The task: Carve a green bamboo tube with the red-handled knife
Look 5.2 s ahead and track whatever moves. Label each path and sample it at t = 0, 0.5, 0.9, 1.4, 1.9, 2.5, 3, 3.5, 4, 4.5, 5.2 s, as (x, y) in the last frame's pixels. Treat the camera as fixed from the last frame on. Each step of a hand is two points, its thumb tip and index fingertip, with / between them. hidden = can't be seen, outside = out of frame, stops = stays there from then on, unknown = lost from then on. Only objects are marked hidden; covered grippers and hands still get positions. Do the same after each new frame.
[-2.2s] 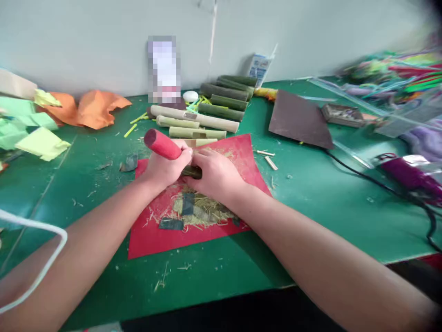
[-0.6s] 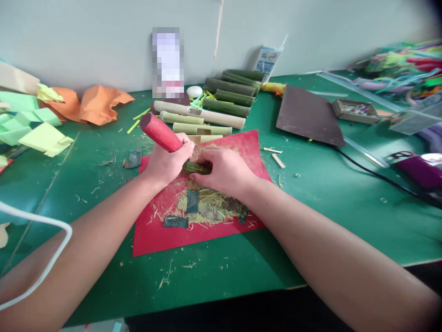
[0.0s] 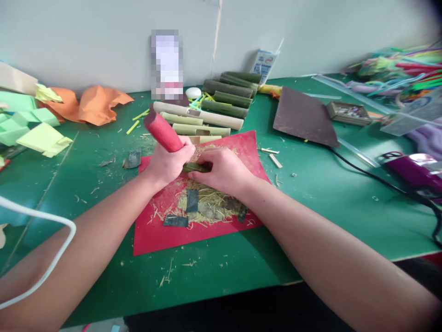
red-handled carving knife: (168, 138) (165, 143) (167, 146) (165, 144) (163, 139) (167, 142) (166, 141) (166, 142) (167, 143) (160, 141) (163, 144)

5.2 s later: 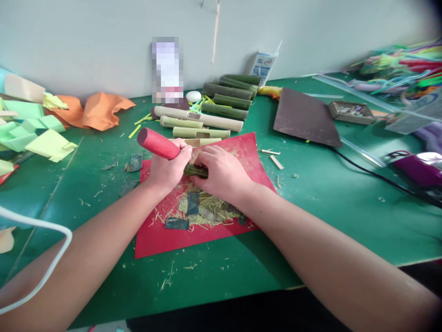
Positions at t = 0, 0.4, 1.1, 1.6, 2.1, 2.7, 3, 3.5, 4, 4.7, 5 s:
red-handled carving knife: (164, 148) (167, 151) (161, 146) (169, 146) (165, 145) (153, 136) (153, 121) (161, 121) (175, 132) (170, 133) (180, 142)
green bamboo tube: (191, 171) (192, 170) (190, 170) (191, 170) (191, 169) (191, 171) (190, 171) (189, 175) (189, 178) (192, 180) (192, 181)
left hand: (189, 149)/(184, 161) (192, 150)/(188, 161) (188, 148)/(185, 160) (192, 154)/(186, 163) (190, 148)/(186, 160) (188, 128)/(185, 134) (188, 128)/(180, 122) (181, 117)/(183, 148) (200, 138)/(192, 156) (198, 142)/(193, 153) (208, 157)/(198, 158)
right hand: (196, 175)/(198, 171) (197, 174)/(198, 170) (195, 175)/(199, 173) (194, 174)/(198, 173) (195, 175)/(199, 172) (205, 174)/(200, 166) (201, 171)/(201, 165) (205, 177)/(201, 170) (203, 180)/(199, 171) (212, 182)/(191, 158) (214, 181)/(200, 169)

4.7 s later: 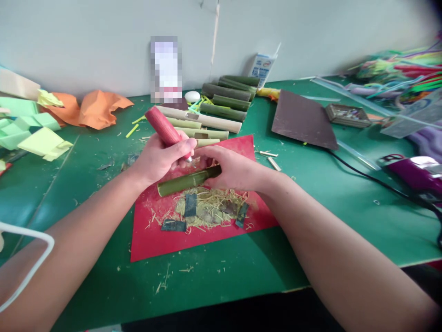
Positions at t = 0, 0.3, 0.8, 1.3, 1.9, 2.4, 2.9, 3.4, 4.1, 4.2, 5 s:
red-handled carving knife: (168, 133) (177, 142) (180, 139) (178, 138) (173, 131) (216, 124) (251, 133) (243, 141) (236, 142) (235, 143) (217, 141)
green bamboo tube: (189, 181) (190, 182) (190, 181) (190, 179) (192, 175) (192, 175) (202, 171) (204, 170) (203, 171) (202, 171) (198, 166)
left hand: (196, 142)/(191, 154) (206, 158)/(196, 159) (203, 159)/(196, 159) (204, 155)/(198, 150) (200, 139)/(196, 134) (205, 148)/(205, 131) (206, 178)/(204, 165) (204, 177)/(203, 167) (204, 176)/(199, 168) (204, 176)/(200, 167) (204, 172)/(199, 167)
right hand: (210, 183)/(189, 159) (212, 183)/(198, 170) (211, 182)/(193, 164) (214, 182)/(194, 163) (213, 152)/(203, 143) (212, 150)/(214, 146) (222, 124)/(222, 142) (208, 139)/(217, 149) (209, 147)/(214, 154) (208, 149)/(212, 157) (198, 148)/(209, 156)

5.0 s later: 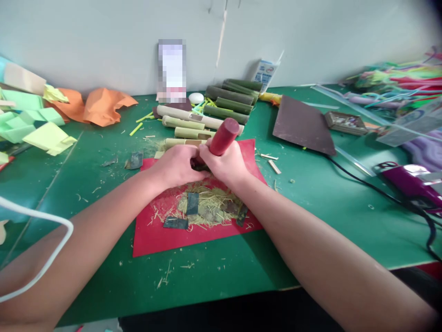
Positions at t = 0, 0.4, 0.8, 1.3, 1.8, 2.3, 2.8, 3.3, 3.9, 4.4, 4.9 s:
red-handled carving knife: (221, 142) (230, 136) (226, 135) (224, 141) (230, 137) (225, 143) (232, 141) (231, 141) (235, 140) (226, 138) (234, 135)
right hand: (201, 148)/(213, 156) (208, 146)/(216, 153) (205, 147)/(213, 153) (204, 150)/(213, 157) (207, 148)/(214, 154) (203, 149)/(213, 158) (207, 149)/(214, 157) (205, 145)/(213, 154) (211, 148)/(214, 150) (206, 147)/(216, 154) (210, 140)/(221, 151)

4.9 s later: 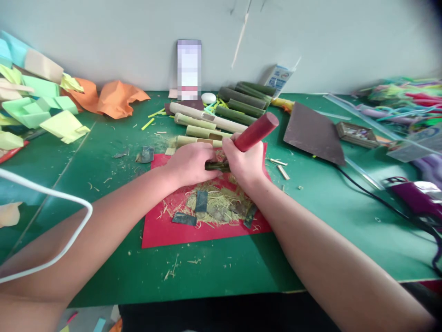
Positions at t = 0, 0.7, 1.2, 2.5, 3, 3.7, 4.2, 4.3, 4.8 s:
right hand: (224, 141)/(234, 153) (222, 141)/(232, 152) (228, 138)/(233, 145) (234, 138)/(236, 146) (231, 140)/(234, 148) (231, 140)/(234, 149) (229, 146)/(234, 154) (234, 141)/(236, 150) (231, 140)/(233, 148)

